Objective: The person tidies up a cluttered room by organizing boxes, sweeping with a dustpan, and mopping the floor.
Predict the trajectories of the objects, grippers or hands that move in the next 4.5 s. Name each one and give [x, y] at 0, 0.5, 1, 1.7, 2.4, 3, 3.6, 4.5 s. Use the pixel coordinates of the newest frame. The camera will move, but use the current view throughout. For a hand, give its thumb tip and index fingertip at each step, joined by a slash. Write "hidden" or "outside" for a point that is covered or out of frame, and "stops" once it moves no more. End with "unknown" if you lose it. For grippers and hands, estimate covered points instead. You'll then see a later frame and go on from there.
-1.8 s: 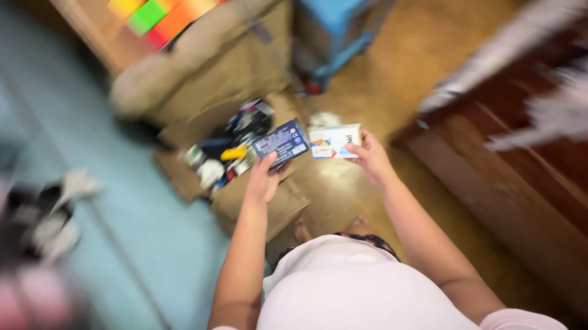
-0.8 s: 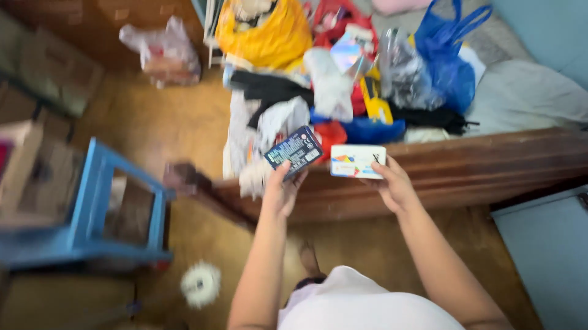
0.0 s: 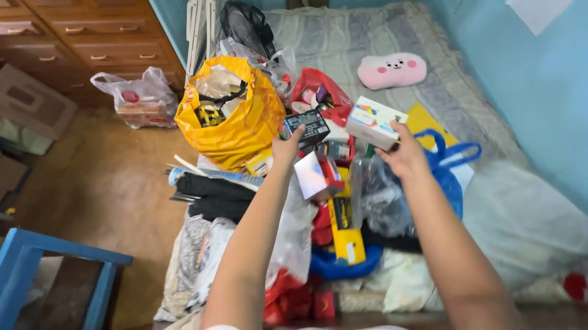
small black product box: [306, 127] [316, 143] hidden hidden hidden hidden hidden hidden
small white box with colorful print: [377, 122] [335, 119] [345, 121] hidden hidden hidden hidden hidden
left hand: [302, 127]/[295, 130] [314, 145]/[299, 138] [281, 154]/[275, 149] outside outside outside outside outside
right hand: [394, 123]/[388, 122] [342, 119]/[346, 118] [318, 130]/[321, 116] outside outside outside outside outside

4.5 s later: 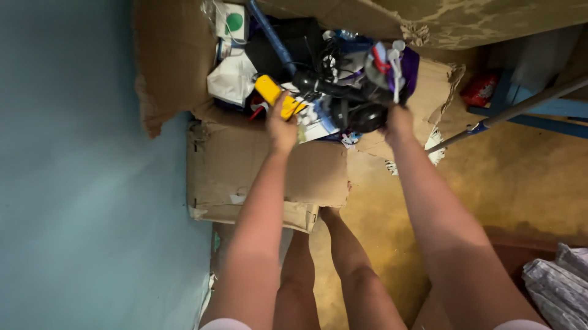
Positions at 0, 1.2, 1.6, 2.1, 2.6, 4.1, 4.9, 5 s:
black headphones: [360, 112] [230, 90] [239, 95] [233, 97] stops
yellow plastic handle tool: [278, 96] [237, 39] stops
shiny light blue tube: [271, 37] [205, 57] [204, 70] stops
dark blue tube: hidden [345, 46] [345, 46] [345, 46] [345, 46] [367, 82] [346, 83] [333, 78]
white and blue toy keychain: [350, 139] [363, 133] [343, 135] [328, 127] [338, 136] [403, 139] hidden hidden
black microphone: [326, 88] [253, 48] stops
white spool of purple ribbon: [395, 72] [321, 77] stops
flat black case: hidden hidden hidden hidden hidden [309, 38] [286, 60] [285, 57]
left hand: [295, 116]/[288, 91] [225, 99]/[209, 98] [230, 104]/[207, 92] [227, 131]/[216, 127] [317, 128]/[314, 113] [315, 88]/[306, 70] [280, 95]/[279, 78] [276, 103]/[273, 86]
right hand: [389, 99]/[388, 99] [349, 127]/[351, 127] [339, 136]/[348, 130] [328, 135]/[331, 127] [356, 129]/[346, 124] [405, 116]/[411, 108] [387, 118]/[389, 106] [365, 118]/[361, 102]

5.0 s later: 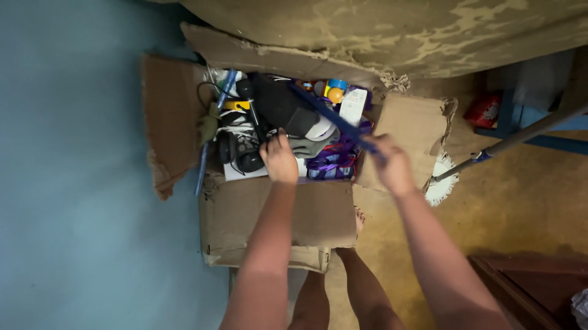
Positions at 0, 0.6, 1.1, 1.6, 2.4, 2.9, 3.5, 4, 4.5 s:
small white box with blue label: [353, 106] [353, 106] [353, 106] [360, 105] [336, 124] [265, 155] [270, 201] outside hidden
dark blue tube: [335, 117] [252, 68] [252, 68] [252, 68] [252, 68] [252, 68] [252, 68] [252, 68] hidden
white and blue toy keychain: hidden hidden hidden hidden hidden hidden [388, 220] outside hidden
left hand: [285, 144]/[281, 129] [299, 136]/[284, 124] [296, 133]/[288, 123] [301, 136]/[298, 116] [299, 125]/[286, 111] [271, 155]/[246, 142] [276, 197]/[253, 179] outside unknown
right hand: [371, 152]/[365, 138] [316, 112]/[308, 106] [326, 115]/[328, 107] [356, 119]/[365, 108] [332, 139]/[342, 125] [367, 161]/[384, 151] [389, 187]/[408, 175] outside unknown

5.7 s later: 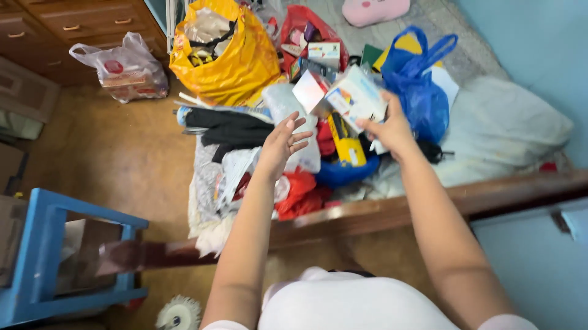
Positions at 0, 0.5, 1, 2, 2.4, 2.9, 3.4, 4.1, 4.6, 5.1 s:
small white box with blue label: [356, 98] [339, 32] [331, 40] [331, 40] [331, 40] [331, 40] [331, 40] hidden hidden hidden
white and blue toy keychain: [378, 146] hidden hidden [250, 208] [249, 181] [268, 119] [259, 86] hidden hidden hidden
left hand: [289, 122]/[297, 114] [298, 97]/[294, 95] [291, 108]/[285, 106] [259, 219]/[250, 209] [240, 194]/[252, 188] [250, 158]/[247, 155] [242, 177]/[234, 175] [228, 289]/[220, 280] outside outside
right hand: [357, 122]/[374, 96] [341, 52]/[352, 23] [337, 40]/[357, 13] [248, 172]/[231, 188] [259, 174]/[241, 168] [277, 112]/[276, 112] [262, 77]/[264, 79] [204, 206]/[211, 205] outside outside

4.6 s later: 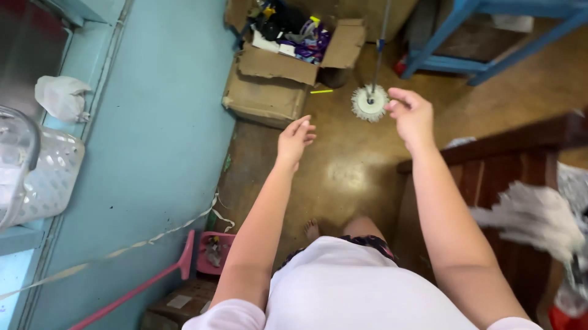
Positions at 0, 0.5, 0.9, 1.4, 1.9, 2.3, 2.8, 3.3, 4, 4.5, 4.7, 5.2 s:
large torn cardboard box: [289, 37] [289, 37] [289, 50] [301, 47] [274, 30] stops
cardboard box lid: [265, 94] [265, 94] [265, 94] [271, 98] [267, 90] [289, 62] [301, 53] [307, 52] [304, 70] [303, 91] [322, 107] [381, 149]
cardboard box of puzzle cubes: hidden hidden hidden hidden hidden [254, 82] [269, 92] [273, 98] [274, 114] [285, 136] [289, 148] [305, 183]
left hand: [306, 123]/[309, 117] [266, 117]/[266, 115] [269, 118]/[267, 117] [270, 125]/[262, 133] [266, 100]/[261, 107] [287, 63]/[278, 60] [291, 109]/[290, 112] [274, 119]/[272, 119] [285, 145]/[283, 142] [301, 171]/[300, 167] [306, 188]/[304, 181] [339, 219]/[334, 208]
right hand: [395, 103]/[393, 90] [321, 109]/[318, 103] [302, 107]/[302, 100] [308, 62]/[311, 47] [297, 75]/[304, 66] [301, 58]/[304, 58] [304, 54]/[305, 47] [303, 51]/[304, 44] [311, 76]/[313, 70] [322, 105]/[325, 97] [334, 122]/[337, 116] [395, 177]/[399, 173]

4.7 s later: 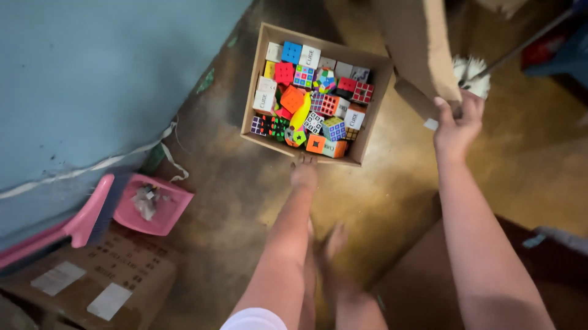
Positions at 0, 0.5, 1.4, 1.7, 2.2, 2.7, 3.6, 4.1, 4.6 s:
cardboard box lid: [421, 55] [480, 177] [417, 314] [405, 324] [372, 303] [351, 268] [346, 262] stops
cardboard box of puzzle cubes: [312, 96] [314, 161] [342, 229] [344, 244] [306, 248] stops
pink broom: [90, 213] [90, 213] [90, 213] [90, 213] [90, 213] [90, 213] [90, 213] [65, 185] [139, 212]
left hand: [312, 171]/[313, 158] [338, 234]/[338, 216] [287, 245]/[285, 249] [301, 281]/[298, 278] outside [286, 296]/[276, 276] outside outside outside
right hand: [438, 101]/[452, 92] [481, 249]/[493, 247] outside outside outside outside outside outside outside

